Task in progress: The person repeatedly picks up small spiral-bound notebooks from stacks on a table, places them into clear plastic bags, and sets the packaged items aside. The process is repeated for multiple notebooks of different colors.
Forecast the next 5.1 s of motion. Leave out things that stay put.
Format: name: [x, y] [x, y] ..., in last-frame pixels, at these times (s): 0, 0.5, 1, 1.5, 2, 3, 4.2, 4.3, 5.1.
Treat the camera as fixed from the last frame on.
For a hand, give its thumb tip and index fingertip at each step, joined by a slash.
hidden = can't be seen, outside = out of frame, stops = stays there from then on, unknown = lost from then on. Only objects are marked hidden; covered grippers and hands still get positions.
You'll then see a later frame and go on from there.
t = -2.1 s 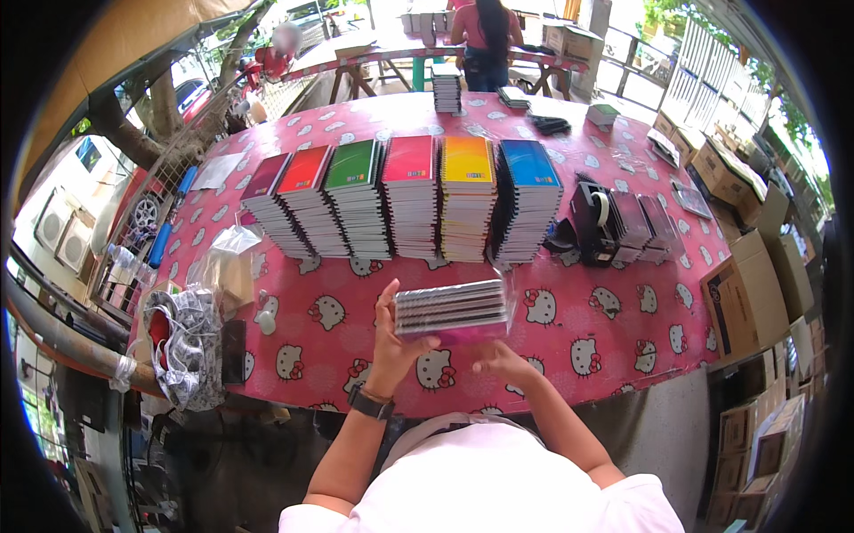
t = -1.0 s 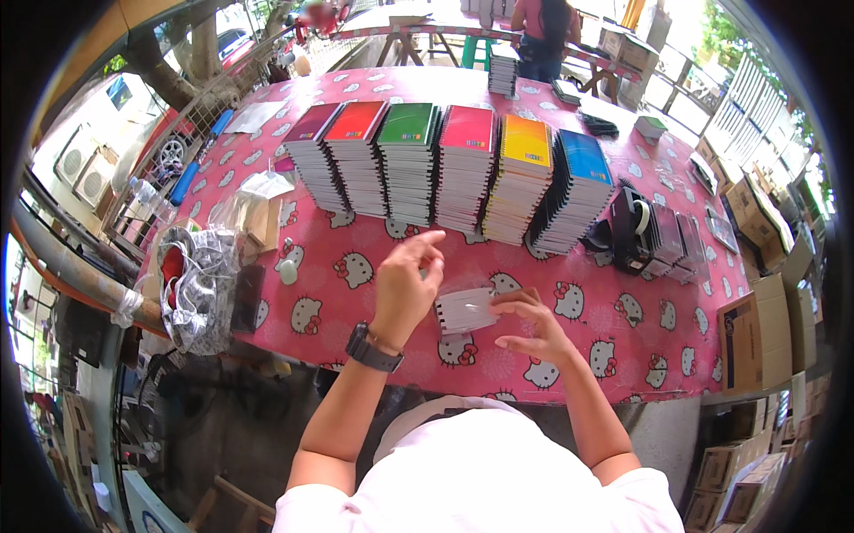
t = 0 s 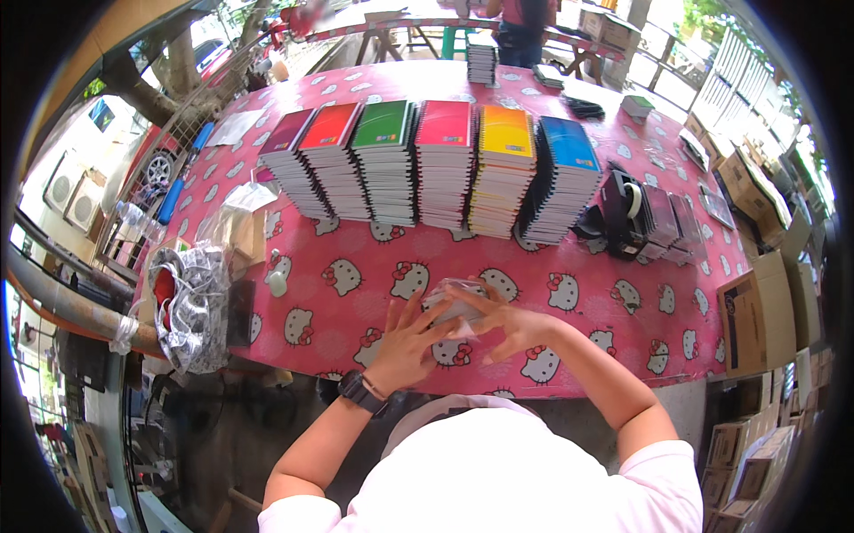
plastic-wrapped notebook bundle with purple cover: [455, 312] [457, 307] [460, 310] [453, 309] [452, 308] [454, 314] [448, 328] [447, 330] [457, 320]
left hand: [425, 359]/[455, 322] [428, 361]/[451, 322] [438, 361]/[460, 321] [437, 365]/[461, 319] [436, 303]/[428, 289] [452, 327]/[449, 307] [469, 365]/[460, 324] [466, 367]/[457, 326] [458, 363]/[451, 308]
right hand: [488, 359]/[457, 339] [634, 225]/[637, 233] [568, 251]/[563, 253] [489, 310]/[509, 288] [457, 292]/[452, 277] [456, 329]/[456, 308] [639, 231]/[638, 234] [637, 235]/[635, 238] [462, 309]/[479, 315]

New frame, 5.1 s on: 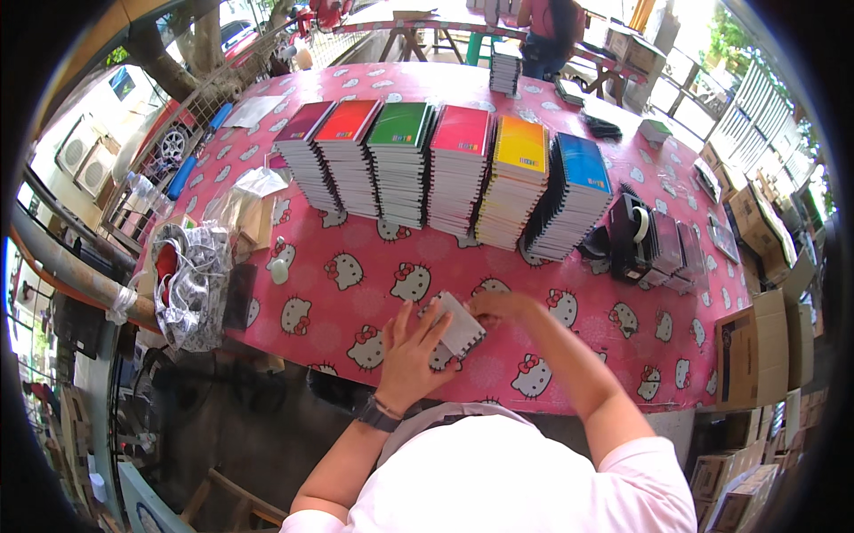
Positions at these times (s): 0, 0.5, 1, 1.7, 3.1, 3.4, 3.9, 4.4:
plastic-wrapped notebook bundle with purple cover: [452, 325] [546, 313] [748, 249] hidden hidden hidden hidden hidden
clear plastic wrapper: hidden hidden hidden hidden [301, 266] [345, 315] [394, 329] [402, 335]
left hand: [449, 368]/[447, 314] [549, 316]/[520, 283] [542, 333]/[542, 320] [445, 349]/[443, 338] [272, 366]/[248, 347] [331, 352]/[330, 316] [372, 336]/[373, 330] [368, 329]/[367, 323]
right hand: [458, 315]/[474, 322] [530, 357]/[569, 324] [710, 265]/[730, 256] [612, 240]/[608, 236] [284, 262]/[279, 253] [337, 324]/[327, 322] [400, 328]/[389, 308] [434, 333]/[424, 304]

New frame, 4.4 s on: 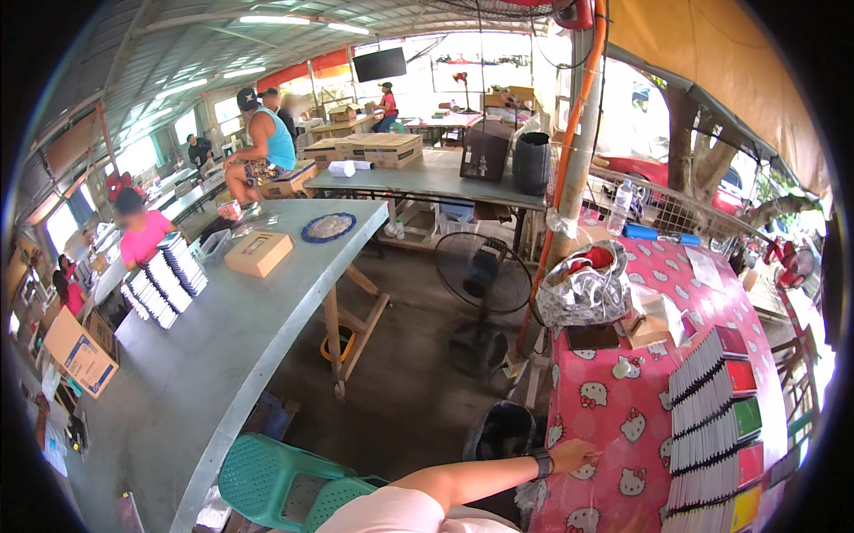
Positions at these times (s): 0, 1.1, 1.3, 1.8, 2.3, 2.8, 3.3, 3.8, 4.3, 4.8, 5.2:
clear plastic wrapper: [580, 486] [583, 503] [593, 494] [601, 494] [619, 482] [619, 479] [610, 485] [635, 483] [648, 461] stops
purple spiral notebook: [731, 341] [731, 341] [731, 341] [731, 341] [723, 341] [615, 496] outside outside [642, 431] [608, 466] [604, 444]
red spiral notebook: [741, 376] [741, 376] [741, 376] [741, 376] [741, 376] [741, 376] [741, 376] [741, 376] [741, 376] [726, 381] [609, 465]
left hand: [592, 458]/[595, 456] [583, 496]/[601, 474] [593, 485]/[617, 469] [582, 484]/[616, 462] [627, 429]/[643, 402] [629, 423]/[638, 414] [586, 483]/[605, 474] [600, 487]/[615, 480] [627, 452]/[634, 455] [613, 456]/[614, 463] [609, 460]/[612, 460]
right hand: [590, 512]/[615, 498] [598, 505]/[630, 503] [593, 498]/[626, 486] [623, 503]/[646, 501] [706, 348]/[709, 347] [714, 365]/[724, 357] outside/[637, 532] outside [636, 447]/[650, 435] [721, 405]/[740, 389] [603, 493]/[619, 493]

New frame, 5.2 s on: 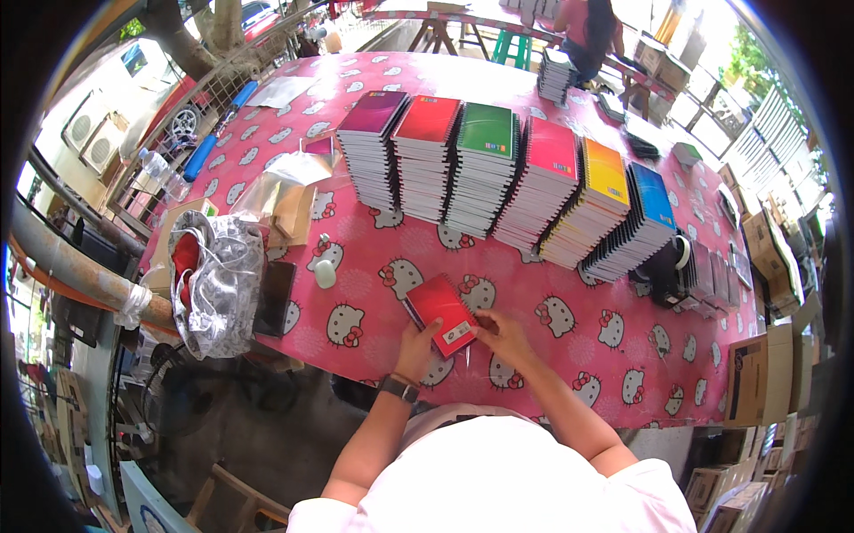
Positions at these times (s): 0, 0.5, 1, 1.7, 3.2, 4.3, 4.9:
green spiral notebook: [487, 131] [491, 126] [494, 140] [442, 329] [443, 295] hidden [426, 309]
pink spiral notebook: [552, 147] [552, 147] [552, 147] [552, 147] [449, 340] [419, 324] [461, 333]
yellow spiral notebook: [606, 171] [606, 171] [606, 171] [606, 171] [602, 173] [451, 346] [472, 374]
blue spiral notebook: [653, 195] [653, 195] [653, 195] [653, 195] [653, 195] [660, 191] [451, 334]
left hand: [439, 318]/[438, 308] [435, 321]/[433, 316] [431, 319]/[433, 313] [443, 329]/[442, 324] [442, 326]/[440, 327] [439, 331]/[440, 333] [418, 320]/[437, 320]
right hand: [478, 330]/[484, 307] [489, 157]/[494, 139] [511, 130]/[510, 119] [520, 193]/[528, 170] [611, 199]/[611, 185] [665, 198]/[679, 185] [490, 331]/[472, 315]

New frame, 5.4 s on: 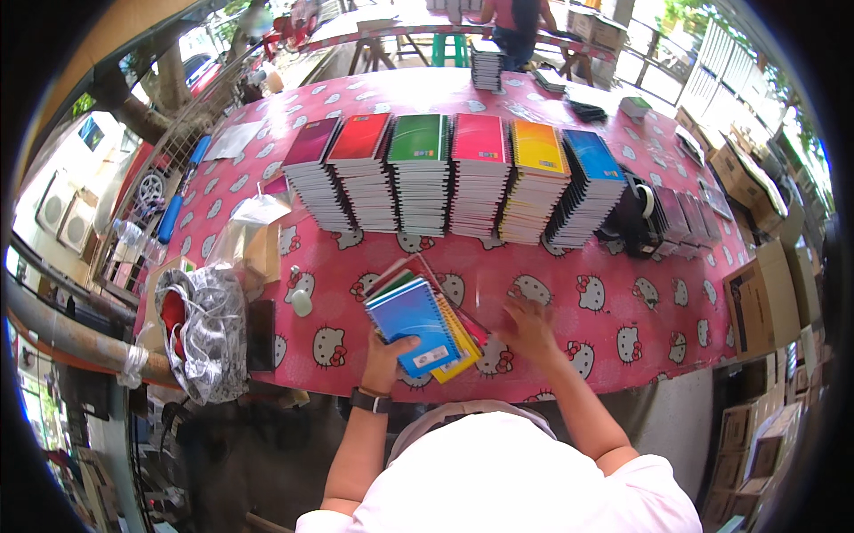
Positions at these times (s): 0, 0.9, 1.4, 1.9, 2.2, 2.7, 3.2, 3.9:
clear plastic wrapper: [480, 324] [527, 329] [527, 329] [526, 320] [530, 323] [496, 306] [505, 310] [476, 317]
blue spiral notebook: [414, 326] [507, 332] [503, 340] [483, 302] [488, 310] [483, 306] [492, 310] [491, 311]
left hand: [421, 340]/[410, 311] [506, 341]/[481, 291] [499, 345]/[477, 303] [480, 296]/[469, 295] [484, 302]/[471, 308] [471, 308]/[444, 308] [467, 314]/[451, 305] [423, 321]/[404, 310]
right hand: [507, 334]/[509, 298] [507, 341]/[512, 288] [505, 346]/[502, 298] [549, 301]/[550, 294] [554, 296]/[556, 289] [491, 345]/[483, 320] [504, 313]/[499, 287] [498, 318]/[494, 287]

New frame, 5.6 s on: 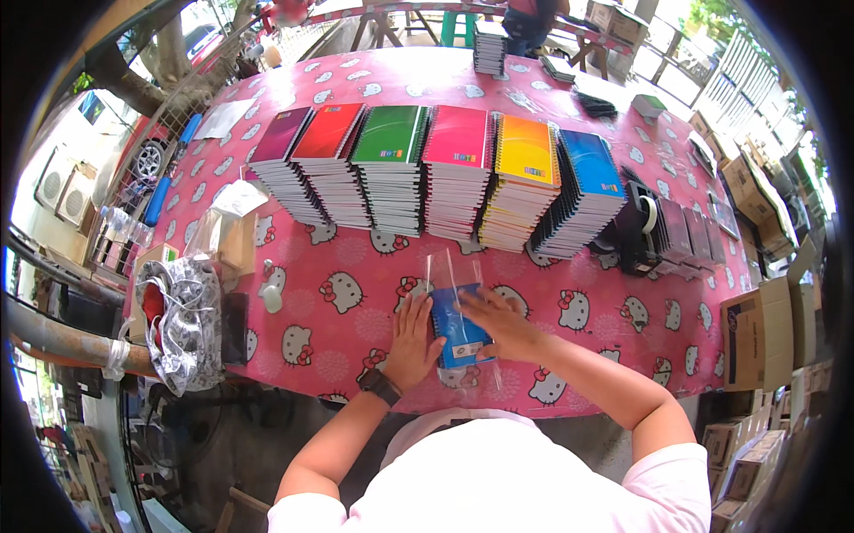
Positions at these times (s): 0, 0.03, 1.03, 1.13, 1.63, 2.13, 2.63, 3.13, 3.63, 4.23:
left hand: [443, 339]/[434, 302] [444, 337]/[432, 299] [456, 341]/[449, 297] [461, 340]/[455, 294] [461, 341]/[454, 295] [466, 334]/[452, 287] [449, 346]/[425, 302] [433, 350]/[409, 302] [440, 378]/[454, 332] [458, 354]/[458, 339]
right hand: [478, 353]/[461, 309] [479, 356]/[463, 304] [632, 241]/[633, 239] [662, 240]/[663, 249] [637, 268]/[634, 275] [490, 320]/[513, 310] [480, 338]/[489, 288] [500, 351]/[504, 306] [497, 362]/[463, 344] [495, 367]/[457, 349]

